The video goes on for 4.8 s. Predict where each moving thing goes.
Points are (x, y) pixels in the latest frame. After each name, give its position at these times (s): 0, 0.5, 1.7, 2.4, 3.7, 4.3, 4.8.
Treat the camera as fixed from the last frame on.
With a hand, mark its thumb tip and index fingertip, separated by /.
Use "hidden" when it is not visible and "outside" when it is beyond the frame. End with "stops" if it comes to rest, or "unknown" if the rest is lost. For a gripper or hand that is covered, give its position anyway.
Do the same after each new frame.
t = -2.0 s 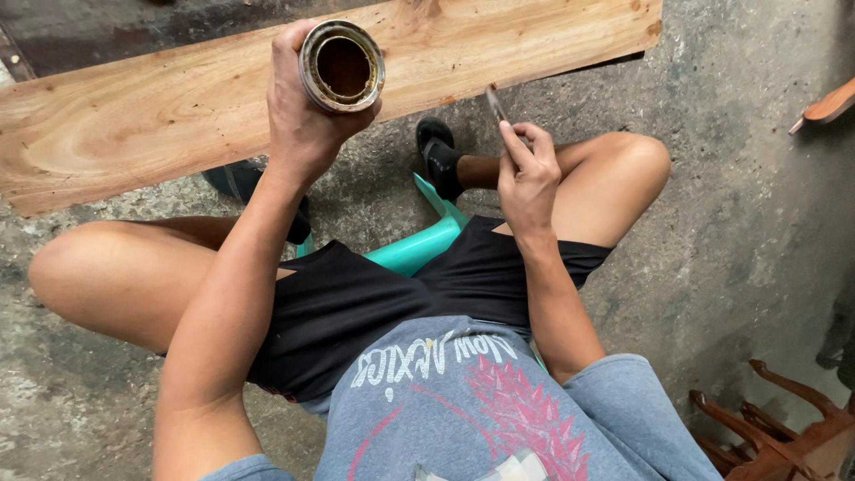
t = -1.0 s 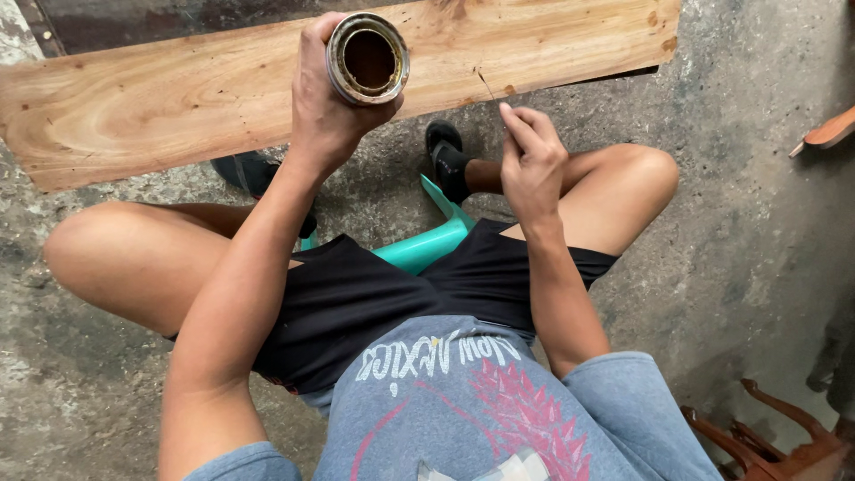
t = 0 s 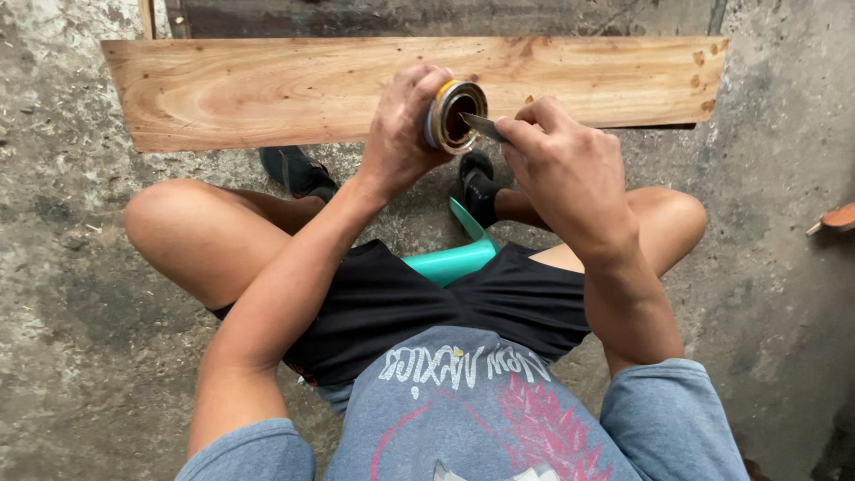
open tin can of wood filler: (454, 116) (424, 80) (401, 67) (402, 66) (400, 65) (379, 58) (373, 63)
small dark-handled knife: (489, 128) (525, 112) (484, 75) (485, 81) (459, 61) (470, 125) (460, 174)
left hand: (468, 141)/(451, 75) (452, 114)/(408, 47) (429, 96)/(377, 37) (429, 95)/(378, 37) (431, 96)/(381, 35) (425, 89)/(363, 30) (412, 87)/(354, 33)
right hand: (506, 144)/(503, 125) (529, 135)/(532, 109) (504, 99)/(496, 78) (504, 97)/(498, 77) (474, 89)/(467, 67) (483, 141)/(475, 122) (470, 201)/(468, 174)

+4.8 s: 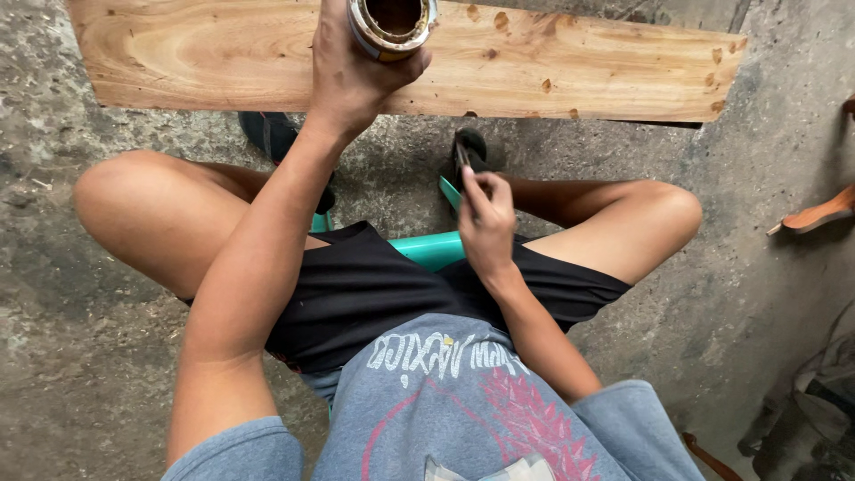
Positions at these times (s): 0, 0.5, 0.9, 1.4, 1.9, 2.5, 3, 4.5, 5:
open tin can of wood filler: (391, 23) (389, 34) (377, 36) stops
small dark-handled knife: (464, 159) (489, 141) (438, 130) (431, 123) (430, 126) (432, 115) (433, 115) (453, 98) (449, 92)
left hand: (429, 56)/outside (425, 63)/outside (410, 55)/(366, 8) (407, 55)/(372, 18) (405, 55)/(370, 23) (408, 56)/(374, 23) (407, 58)/(373, 23) (407, 58)/(363, 13) (409, 60)/(356, 3)
right hand: (469, 188)/(472, 160) (498, 169)/(503, 142) (458, 160)/(453, 135) (455, 154)/(442, 131) (457, 153)/(440, 128) (456, 145)/(440, 119) (456, 147)/(440, 120) (472, 137)/(460, 105) (466, 129)/(453, 97)

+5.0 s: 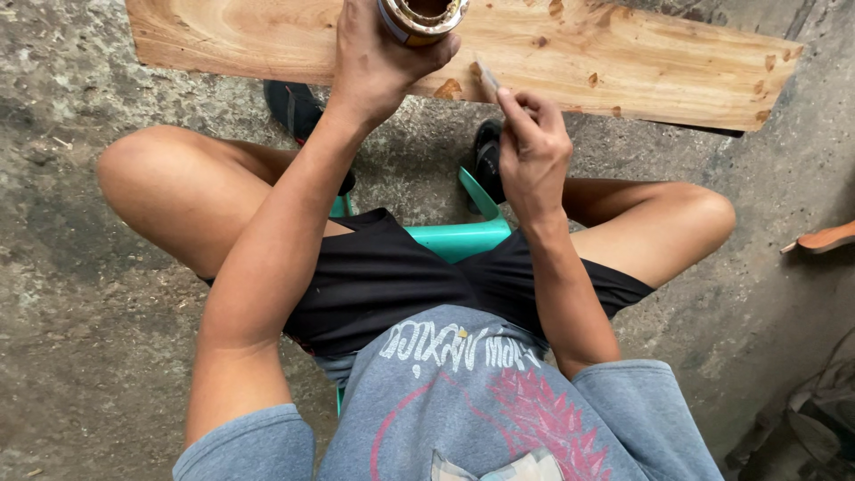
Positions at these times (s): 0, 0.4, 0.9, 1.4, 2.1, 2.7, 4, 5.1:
open tin can of wood filler: (422, 19) (424, 19) (425, 13) outside outside (438, 14) (413, 5) outside
small dark-handled knife: (492, 83) (495, 97) (485, 104) (484, 19) (480, 31) (549, 49) (519, 34) (508, 85)
left hand: (455, 46)/outside (455, 45)/outside (457, 42)/outside (452, 39)/outside (456, 43)/outside (470, 56)/outside (447, 47)/outside (446, 47)/outside
right hand: (505, 123)/(496, 89) (514, 133)/(508, 106) (514, 126)/(503, 102) (504, 59)/(494, 38) (501, 64)/(491, 42) (570, 71)/(560, 48) (531, 67)/(526, 45) (515, 115)/(512, 97)

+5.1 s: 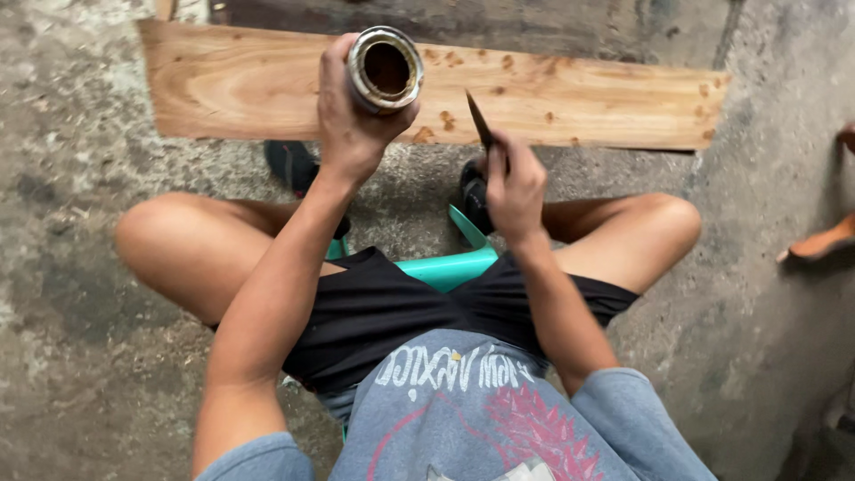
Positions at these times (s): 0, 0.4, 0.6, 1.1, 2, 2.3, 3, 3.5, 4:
open tin can of wood filler: (385, 69) (393, 68) (393, 63) (394, 65) (390, 63) (310, 51) (164, 50) (260, 64) (330, 57)
small dark-handled knife: (481, 127) (512, 146) (500, 170) (499, 176) (500, 173) (538, 185) (541, 171) (606, 153) (436, 118)
long light wooden plank with filler spots: (444, 95) (444, 95) (444, 95) (444, 95) (444, 95) (444, 95) (467, 114) (534, 106) (508, 91)
left hand: (420, 103)/(361, 40) (426, 96)/(374, 46) (426, 93)/(378, 45) (428, 95)/(383, 45) (426, 93)/(374, 40) (359, 92)/(323, 46) (215, 68)/(139, 20) (327, 94)/(254, 39) (380, 93)/(319, 32)
right hand: (491, 152)/(486, 137) (499, 178)/(514, 155) (489, 204)/(502, 177) (505, 186)/(497, 189) (512, 199)/(517, 179) (538, 194)/(539, 181) (543, 182)/(540, 172) (600, 176)/(603, 163) (457, 140)/(452, 122)

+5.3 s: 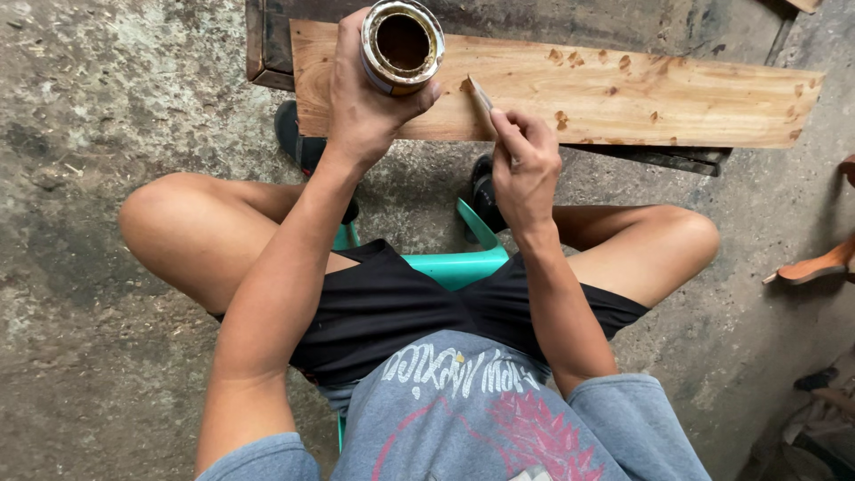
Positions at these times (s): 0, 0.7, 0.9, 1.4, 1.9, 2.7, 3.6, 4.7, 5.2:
small dark-handled knife: (484, 106) (490, 132) (487, 130) (487, 124) (523, 143) (478, 114) (489, 89) (490, 80) (484, 74)
right hand: (498, 139)/(490, 111) (506, 168)/(499, 141) (500, 167)/(494, 139) (501, 163)/(495, 141) (536, 178)/(535, 152) (484, 148)/(475, 123) (501, 121)/(493, 99) (502, 121)/(493, 92) (494, 116)/(484, 86)

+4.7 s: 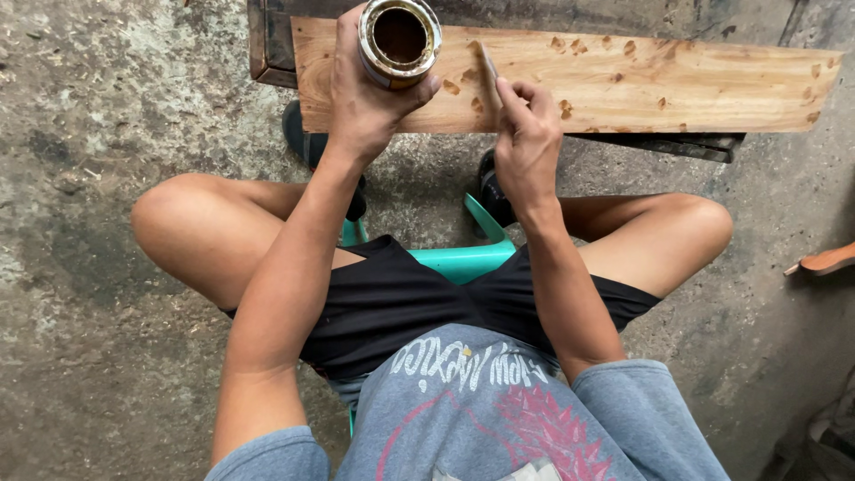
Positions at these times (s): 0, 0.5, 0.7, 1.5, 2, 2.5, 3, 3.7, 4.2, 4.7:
open tin can of wood filler: (399, 43) (400, 41) (401, 42) (342, 30) (398, 84) (244, 18) (236, 16) (292, 26) (295, 32) (295, 34)
small dark-handled knife: (490, 69) (484, 65) (477, 67) (542, 76) (439, 87) (452, 93) (360, 118) (362, 115) (366, 95) (363, 100)
left hand: (446, 84)/(389, 8) (446, 82)/(389, 9) (446, 85)/(389, 10) (402, 75)/outside (426, 108)/(376, 30) (322, 50)/outside (292, 45)/outside (337, 49)/outside stops
right hand: (503, 111)/(493, 82) (494, 107)/(484, 76) (495, 104)/(483, 78) (566, 94)/(563, 74) (458, 101)/(475, 86) (466, 120)/(461, 102) (391, 144)/(374, 124) (392, 143)/(371, 123) (399, 124)/(380, 107) (395, 131)/(374, 108)

